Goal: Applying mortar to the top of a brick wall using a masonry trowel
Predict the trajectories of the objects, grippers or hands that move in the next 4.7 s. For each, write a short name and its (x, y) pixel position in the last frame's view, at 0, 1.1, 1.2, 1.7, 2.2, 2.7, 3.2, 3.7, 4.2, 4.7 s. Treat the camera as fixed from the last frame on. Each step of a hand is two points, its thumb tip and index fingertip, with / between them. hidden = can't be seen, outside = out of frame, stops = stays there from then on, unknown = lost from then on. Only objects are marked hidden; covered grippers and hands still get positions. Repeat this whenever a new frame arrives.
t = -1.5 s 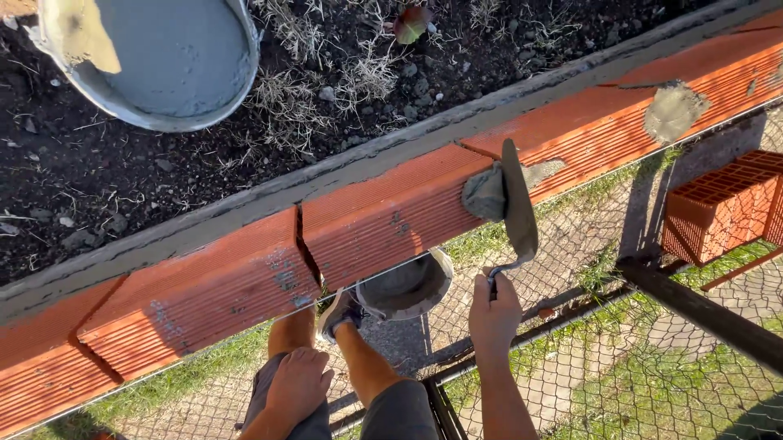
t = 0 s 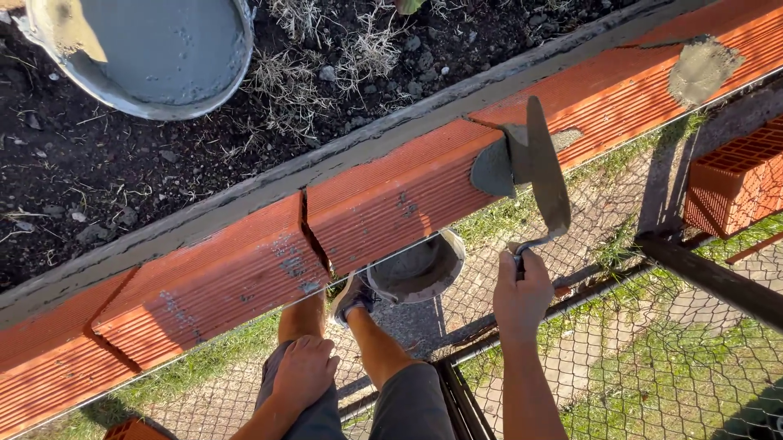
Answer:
steel masonry trowel: (549, 186) (585, 146) (578, 151) (544, 178) (541, 180) (509, 193) (538, 184) (540, 179) (650, 217) (697, 249)
left hand: (336, 355)/(327, 355) (335, 354)/(327, 353) (335, 354)/(327, 353) (337, 355)/(328, 355) (337, 356)/(328, 356) (336, 355)/(328, 357) (338, 353)/(329, 354) (347, 340)/(340, 336) (395, 289)/(384, 280) (577, 326)/(562, 316)
right hand: (506, 251)/(508, 243) (540, 221)/(539, 218) (538, 223)/(536, 219) (515, 253)/(510, 251) (510, 251)/(511, 245) (485, 260)/(490, 255) (501, 254)/(506, 244) (507, 250)/(511, 240) (607, 274)/(605, 275) (695, 279)/(684, 292)

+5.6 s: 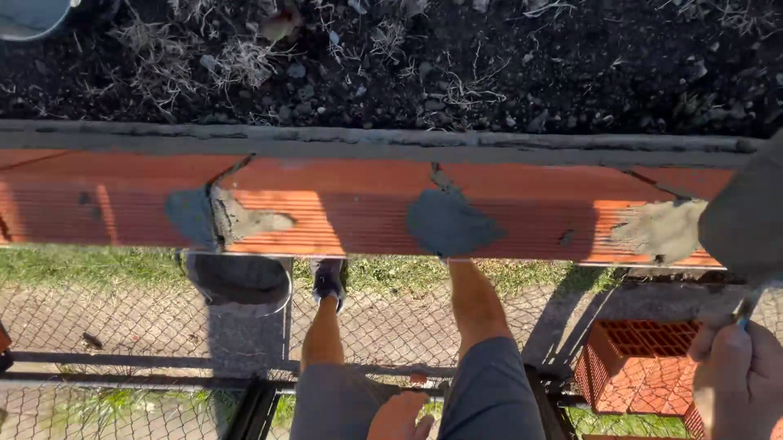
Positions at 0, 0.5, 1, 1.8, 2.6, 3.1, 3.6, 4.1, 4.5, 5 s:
steel masonry trowel: (749, 226) (566, 244) (420, 258) (273, 271) (254, 301) (221, 345) (560, 16) (602, 25) (565, 83) (532, 138)

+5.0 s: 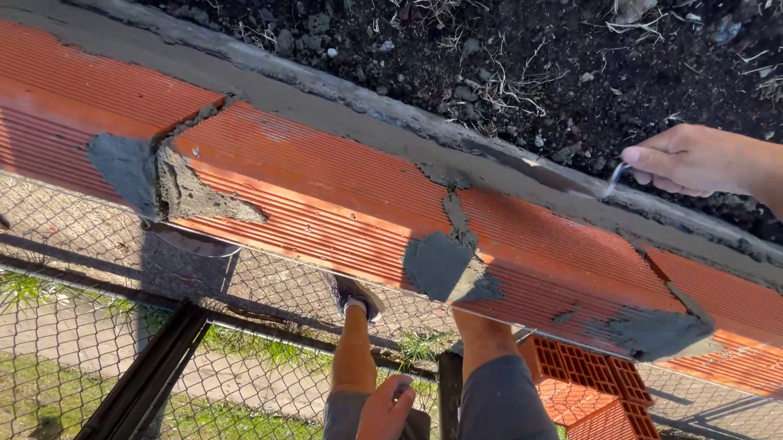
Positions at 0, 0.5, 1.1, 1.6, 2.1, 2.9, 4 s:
steel masonry trowel: (557, 180) (534, 220) (600, 275) (485, 141) (509, 185) hidden (213, 228)
left hand: (410, 391)/(411, 381) (414, 391)/(415, 384) (415, 389)/(415, 381) (417, 396)/(419, 388) (417, 394)/(419, 385) (387, 385)/(394, 379) (271, 393)/(278, 385)
right hand: (627, 155)/(642, 188) (596, 206)/(626, 229) (708, 271)/(729, 277) (543, 209)/(555, 195) (581, 263)/(578, 236) unknown

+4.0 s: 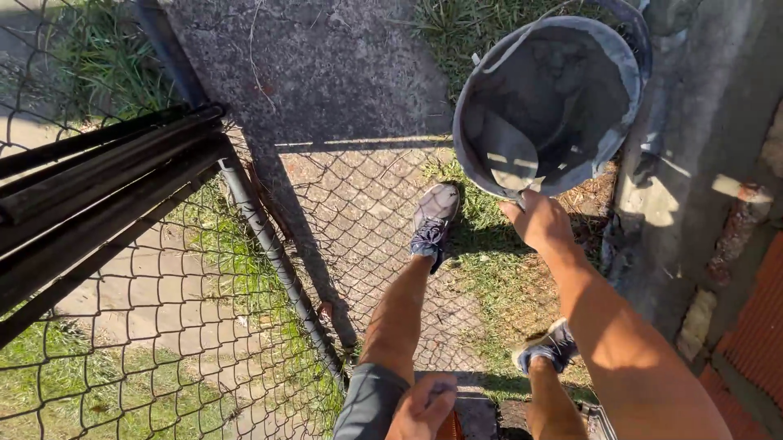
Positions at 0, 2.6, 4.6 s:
left hand: (451, 393)/(456, 387) outside outside

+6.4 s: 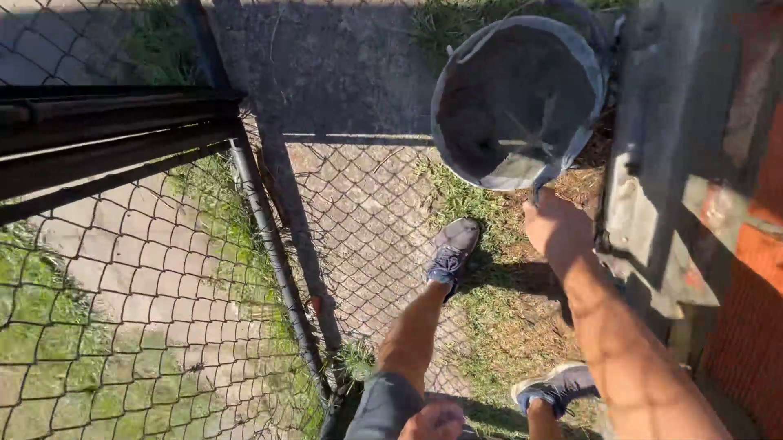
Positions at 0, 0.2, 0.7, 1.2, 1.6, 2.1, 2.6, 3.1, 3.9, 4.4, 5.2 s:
steel masonry trowel: (529, 153) (499, 131) (477, 148) (641, 316) outside outside outside outside outside outside outside
left hand: (456, 418)/(459, 408) (453, 399)/(455, 407) (438, 400)/(447, 408) (444, 390)/(447, 384) outside/(460, 438) outside outside outside outside outside outside
right hand: (538, 191)/(530, 212) (512, 174)/(520, 180) (504, 193)/(514, 210) (670, 430)/(662, 424) outside unknown

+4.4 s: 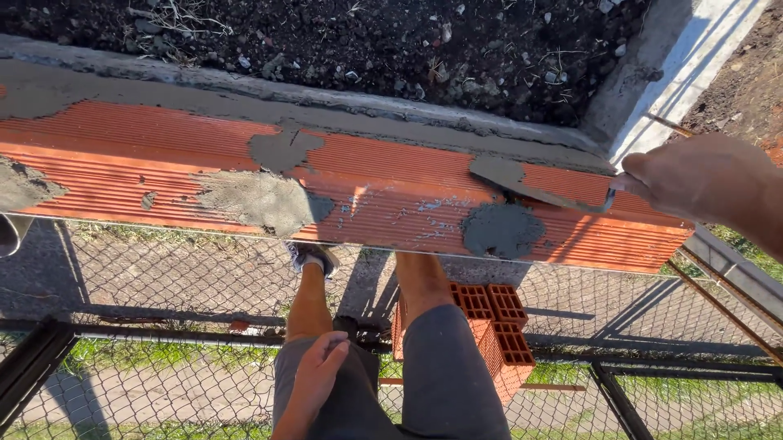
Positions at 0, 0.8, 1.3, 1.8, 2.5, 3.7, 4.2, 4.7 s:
steel masonry trowel: (551, 198) (620, 139) (542, 137) (539, 155) (553, 216) outside outside outside
right hand: (639, 186)/(658, 189) (686, 203)/(714, 220) (587, 174)/(602, 177) (590, 197)/(607, 201) (624, 283)/(633, 293) outside outside outside

